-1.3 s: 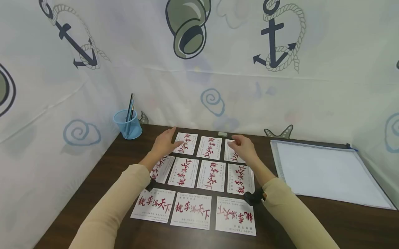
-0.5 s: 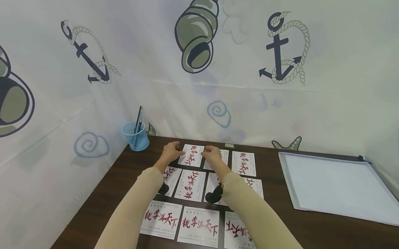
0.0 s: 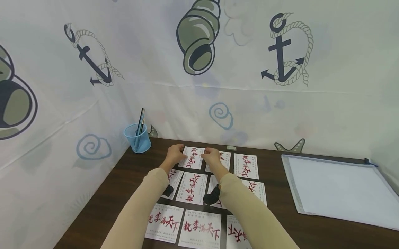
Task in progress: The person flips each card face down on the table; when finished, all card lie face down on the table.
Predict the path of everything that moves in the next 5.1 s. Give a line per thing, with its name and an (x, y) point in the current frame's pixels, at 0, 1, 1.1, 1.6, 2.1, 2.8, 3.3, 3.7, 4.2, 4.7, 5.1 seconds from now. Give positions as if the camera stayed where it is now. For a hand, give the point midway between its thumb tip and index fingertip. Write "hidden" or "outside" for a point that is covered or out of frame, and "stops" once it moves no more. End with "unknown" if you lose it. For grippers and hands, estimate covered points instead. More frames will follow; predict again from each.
white card with red calligraphy: (192, 158) (192, 158) (191, 158) (191, 157) (190, 156) (192, 149) (190, 148) (190, 146) (185, 156) stops
left hand: (180, 150) (180, 153) (180, 154) (180, 153) (179, 150) (181, 142) (186, 136) (178, 145) (173, 154) (173, 156) (191, 151)
right hand: (198, 152) (197, 154) (197, 154) (196, 153) (198, 153) (188, 152) (192, 148) (197, 150) (191, 162) unknown

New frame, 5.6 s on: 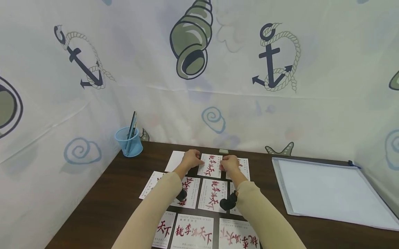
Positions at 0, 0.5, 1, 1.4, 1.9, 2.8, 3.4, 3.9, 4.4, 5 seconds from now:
white card with red calligraphy: (211, 166) (211, 166) (212, 164) (213, 162) (208, 155) (207, 151) (207, 165) stops
left hand: (197, 158) (198, 160) (198, 159) (197, 152) (194, 145) (191, 149) (192, 161) (192, 163) (191, 162) (204, 158)
right hand: (216, 160) (216, 159) (217, 158) (217, 156) (201, 155) (211, 153) (211, 165) (211, 171) (211, 170) (239, 158)

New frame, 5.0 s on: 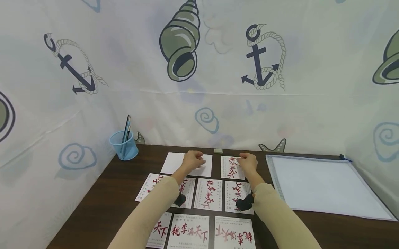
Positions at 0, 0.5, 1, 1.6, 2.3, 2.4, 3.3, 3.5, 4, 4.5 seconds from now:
white card with red calligraphy: (233, 167) (233, 167) (234, 166) (234, 163) (234, 162) (234, 161) (231, 151) (233, 149) (230, 159) (230, 165)
left hand: (198, 158) (217, 161) (218, 162) (218, 161) (217, 152) (217, 152) (222, 144) (219, 147) (215, 157) (216, 165)
right hand: (232, 156) (238, 161) (238, 161) (238, 159) (237, 158) (236, 158) (231, 154) (236, 153) (235, 162) (235, 167)

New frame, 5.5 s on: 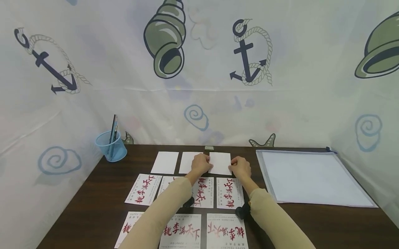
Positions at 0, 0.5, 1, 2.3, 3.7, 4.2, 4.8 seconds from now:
white card with red calligraphy: (143, 189) (143, 189) (143, 189) (141, 189) (146, 180) (150, 169) (152, 162)
left hand: (205, 165) (179, 155) (133, 176) (132, 180) (133, 169) (137, 159) (139, 155)
right hand: (226, 165) (212, 155) (160, 177) (154, 179) (156, 174) (145, 174) (158, 166)

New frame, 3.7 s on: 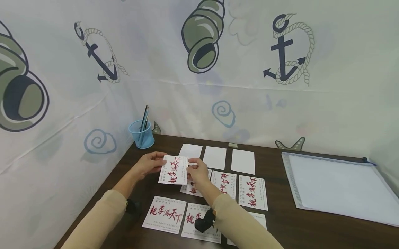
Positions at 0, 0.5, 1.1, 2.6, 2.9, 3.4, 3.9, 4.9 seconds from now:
white card with red calligraphy: (174, 169) (179, 159) (182, 153) (167, 178) stops
left hand: (162, 158) (167, 149) (169, 145) (153, 173) (153, 173) (153, 172) (153, 171) (180, 176)
right hand: (183, 165) (174, 163) (186, 157) (172, 181) (171, 182) (171, 182) (174, 178) (204, 173)

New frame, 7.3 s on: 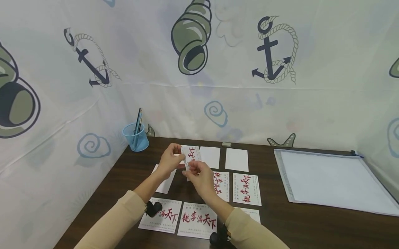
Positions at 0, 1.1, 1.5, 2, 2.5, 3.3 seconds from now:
white card with red calligraphy: (192, 158) (188, 165) (187, 175) (187, 181) stops
left hand: (179, 152) (175, 162) (173, 172) (173, 177) stops
right hand: (182, 168) (195, 169) (194, 177) (193, 183) stops

